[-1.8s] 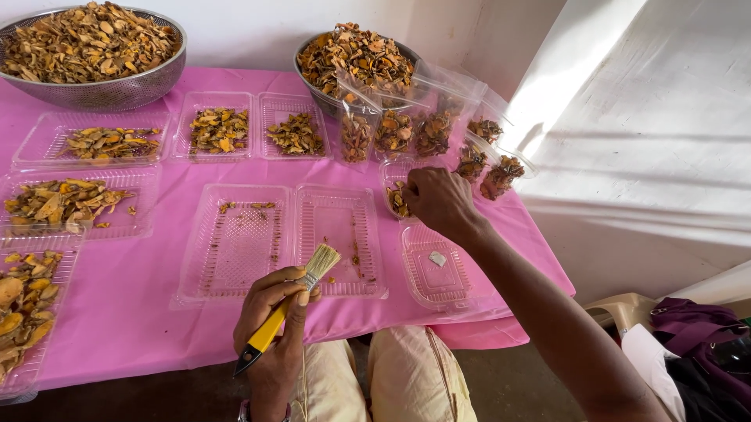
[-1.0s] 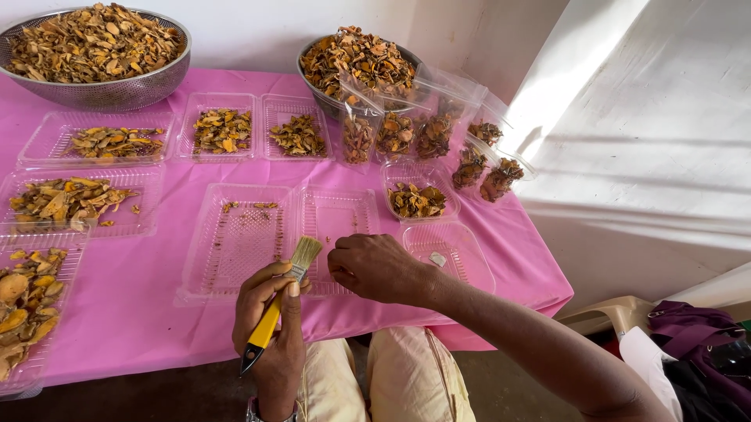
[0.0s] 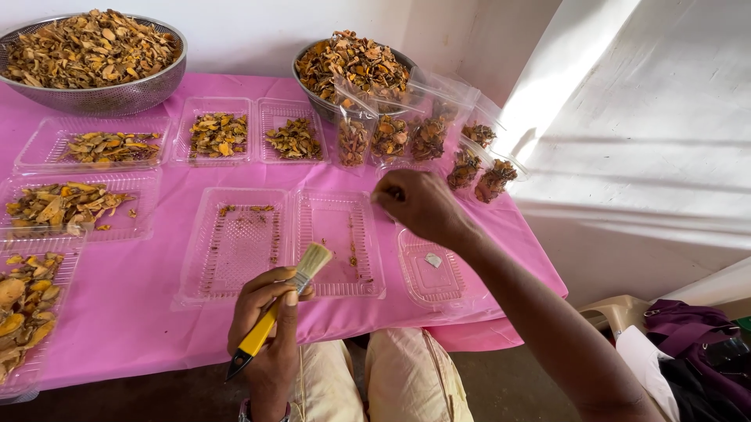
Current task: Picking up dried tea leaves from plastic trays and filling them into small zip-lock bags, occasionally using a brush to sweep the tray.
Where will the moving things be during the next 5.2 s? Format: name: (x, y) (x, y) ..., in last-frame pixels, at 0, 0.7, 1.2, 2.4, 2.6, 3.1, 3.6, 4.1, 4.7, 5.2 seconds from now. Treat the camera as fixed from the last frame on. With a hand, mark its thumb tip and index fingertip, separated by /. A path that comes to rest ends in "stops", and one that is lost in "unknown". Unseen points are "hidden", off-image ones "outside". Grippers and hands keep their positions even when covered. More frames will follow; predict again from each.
yellow-handled paintbrush: (279, 309) (273, 306) (269, 307) (285, 304) (284, 304) (309, 304) (328, 256) (327, 282) (325, 276) (325, 276)
left hand: (290, 296)/(290, 285) (282, 292)/(282, 282) (282, 291)/(282, 281) (296, 292)/(296, 283) (296, 290)/(295, 283) (313, 297)/(319, 284) (325, 267)/(325, 251) (341, 322)/(326, 262) (307, 384)/(326, 263) (286, 354)/(261, 258)
right hand: (380, 193)/(380, 198) (359, 209)/(357, 218) (327, 234)/(335, 240) (333, 233)/(335, 235) (334, 247)/(333, 248) (412, 194)/(419, 203) (413, 185)/(417, 189) (416, 193)/(419, 198) (427, 196)/(426, 198) (494, 231)/(492, 227)

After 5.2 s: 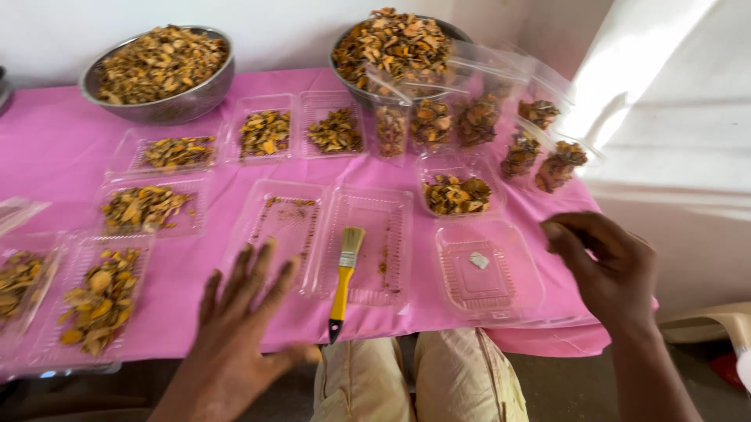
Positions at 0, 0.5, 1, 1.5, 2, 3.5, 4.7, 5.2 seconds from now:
small clear zip-lock bag: (19, 213) (19, 213) (23, 211) (82, 185) (358, 271) (445, 291) (437, 318) (453, 328)
left hand: (315, 351)/(290, 258) (47, 266)/(35, 253) (53, 215)/(51, 240) (49, 166)/(57, 159) (347, 237)/(341, 235) (455, 312)/(412, 309) (457, 341)/(457, 285) (461, 354)/(472, 287)
right hand: (547, 231)/(545, 226) (564, 260)/(552, 257) (642, 278)/(616, 275) (655, 306)/(631, 298) (405, 286)/(414, 239) (455, 306)/(457, 293) (460, 329)/(452, 310) (462, 381)/(460, 347)

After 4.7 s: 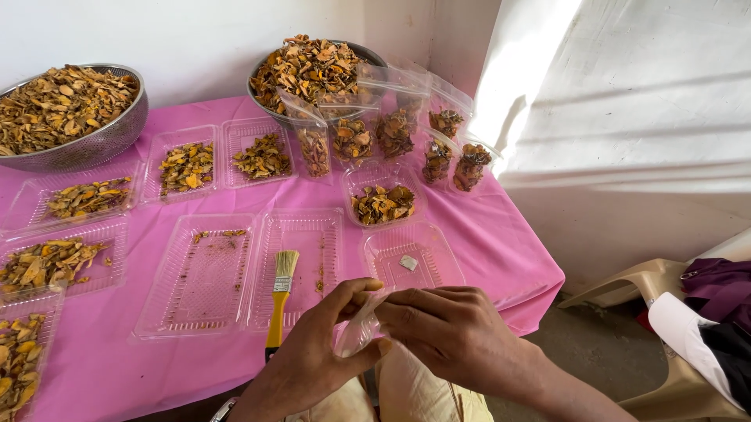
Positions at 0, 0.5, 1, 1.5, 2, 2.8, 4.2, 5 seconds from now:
small clear zip-lock bag: (361, 325) (378, 332) (388, 318) (342, 167) (342, 153) (336, 175) (351, 189) (357, 190)
handful of dried leaves: hidden hidden hidden hidden (374, 209) (382, 188) hidden (369, 158)
left hand: (392, 344)/(386, 290) (398, 356)/(400, 290) (414, 331)/(400, 279) (373, 179)/(336, 149) (368, 162)/(339, 132) (360, 184)/(337, 151) (381, 202)/(348, 186) (384, 198)/(361, 188)
right hand: (384, 332)/(376, 314) (391, 380)/(390, 348) (375, 370)/(374, 320) (384, 213)/(367, 196) (380, 211)/(364, 199) (380, 190)/(371, 180) (382, 161)/(370, 161) (368, 169)/(354, 161)

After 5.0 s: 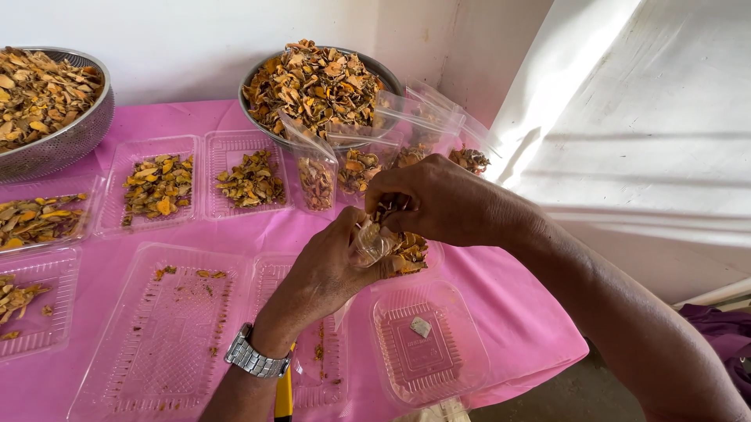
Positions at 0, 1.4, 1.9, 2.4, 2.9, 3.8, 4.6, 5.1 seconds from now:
small clear zip-lock bag: (368, 246) (365, 245) (368, 245) (361, 240) (361, 238) (283, 197) (272, 195) (272, 196)
handful of dried leaves: (387, 211) (401, 211) (378, 220) (367, 232) (365, 231) hidden hidden hidden
small dried leaf piece: hidden hidden (302, 380) (302, 380) (302, 380) (302, 380) (259, 351) (278, 321)
left hand: (402, 262)/(373, 241) (396, 257)/(367, 244) (400, 253)/(378, 233) (399, 248)/(368, 235) (395, 247)/(384, 224) (317, 202)/(295, 161) (306, 192)/(285, 167) (307, 192)/(285, 162)
right hand: (384, 224)/(370, 213) (398, 200)/(379, 196) (373, 207)/(361, 201) (382, 218)/(367, 218) (387, 237)/(367, 223) (304, 379)/(321, 363) (274, 359)/(277, 351) (274, 345)/(273, 331)

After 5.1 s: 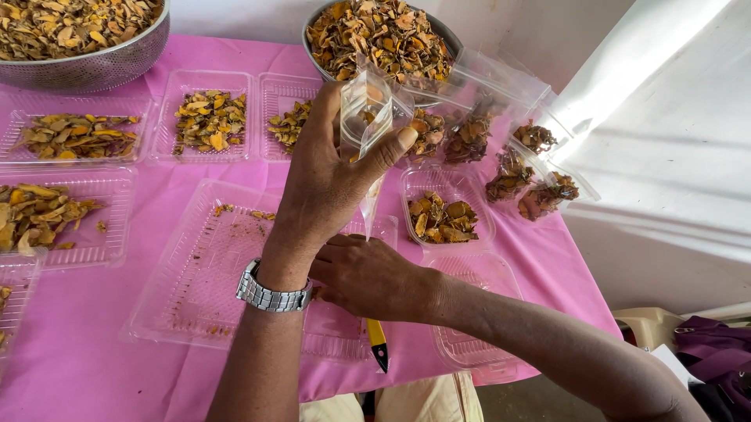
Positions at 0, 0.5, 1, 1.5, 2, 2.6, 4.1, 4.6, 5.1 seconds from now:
small clear zip-lock bag: (366, 135) (365, 132) (415, 173) (421, 184) (408, 165) (411, 170) (422, 177) (419, 169) (418, 169)
small dried leaf piece: (351, 264) (404, 220) (488, 150) (443, 151) hidden hidden hidden hidden hidden
pinch of dried leaves: hidden hidden hidden hidden hidden (444, 180) (424, 174) (417, 168) (416, 169)
handful of dried leaves: hidden hidden hidden hidden hidden hidden (464, 219) (431, 224) (442, 206)
left hand: (409, 134)/(380, 103) (408, 131)/(383, 100) (447, 192)/(426, 140) (458, 198)/(431, 167) (441, 184)/(417, 138) (444, 192)/(423, 144) (457, 200)/(436, 162) (454, 189)/(432, 136) (454, 191)/(431, 144)
right hand: (316, 294)/(317, 280) (316, 285)/(323, 281) (484, 158)/(480, 151) (452, 148)/(445, 146) (438, 222)/(408, 200) (443, 185)/(437, 178) (486, 144)/(474, 131) (442, 240)/(427, 205) (444, 211)/(436, 196)

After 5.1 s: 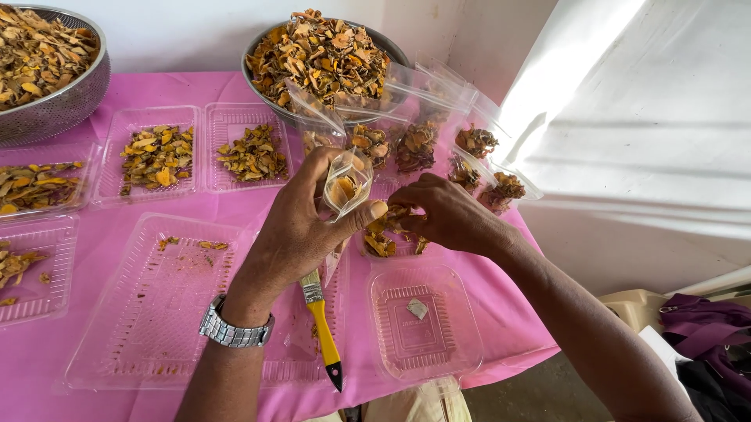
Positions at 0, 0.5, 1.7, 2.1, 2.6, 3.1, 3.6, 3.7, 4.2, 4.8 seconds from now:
small clear zip-lock bag: (346, 188) (353, 194) (365, 223) (366, 224) (363, 231) (361, 254) (364, 230) (364, 222) (367, 228) (372, 246)
handful of dried leaves: (395, 216) (414, 169) (391, 191) (376, 206) (370, 219) (370, 246) (377, 225) (375, 222) (372, 226) (374, 272)
left hand: (380, 206)/(359, 160) (384, 216)/(362, 167) (396, 234)/(390, 197) (399, 235)/(395, 203) (397, 236)/(388, 219) (392, 234)/(404, 217) (402, 255)/(409, 181) (399, 249)/(408, 185) (398, 244)/(401, 187) (404, 256)/(422, 207)
right hand: (399, 221)/(390, 207) (416, 180)/(411, 154) (396, 201)/(377, 172) (390, 201)/(368, 190) (383, 211)/(373, 205) (390, 271)/(364, 217) (377, 218)/(378, 181) (382, 225)/(375, 207) (383, 232)/(369, 193) (377, 266)/(381, 249)

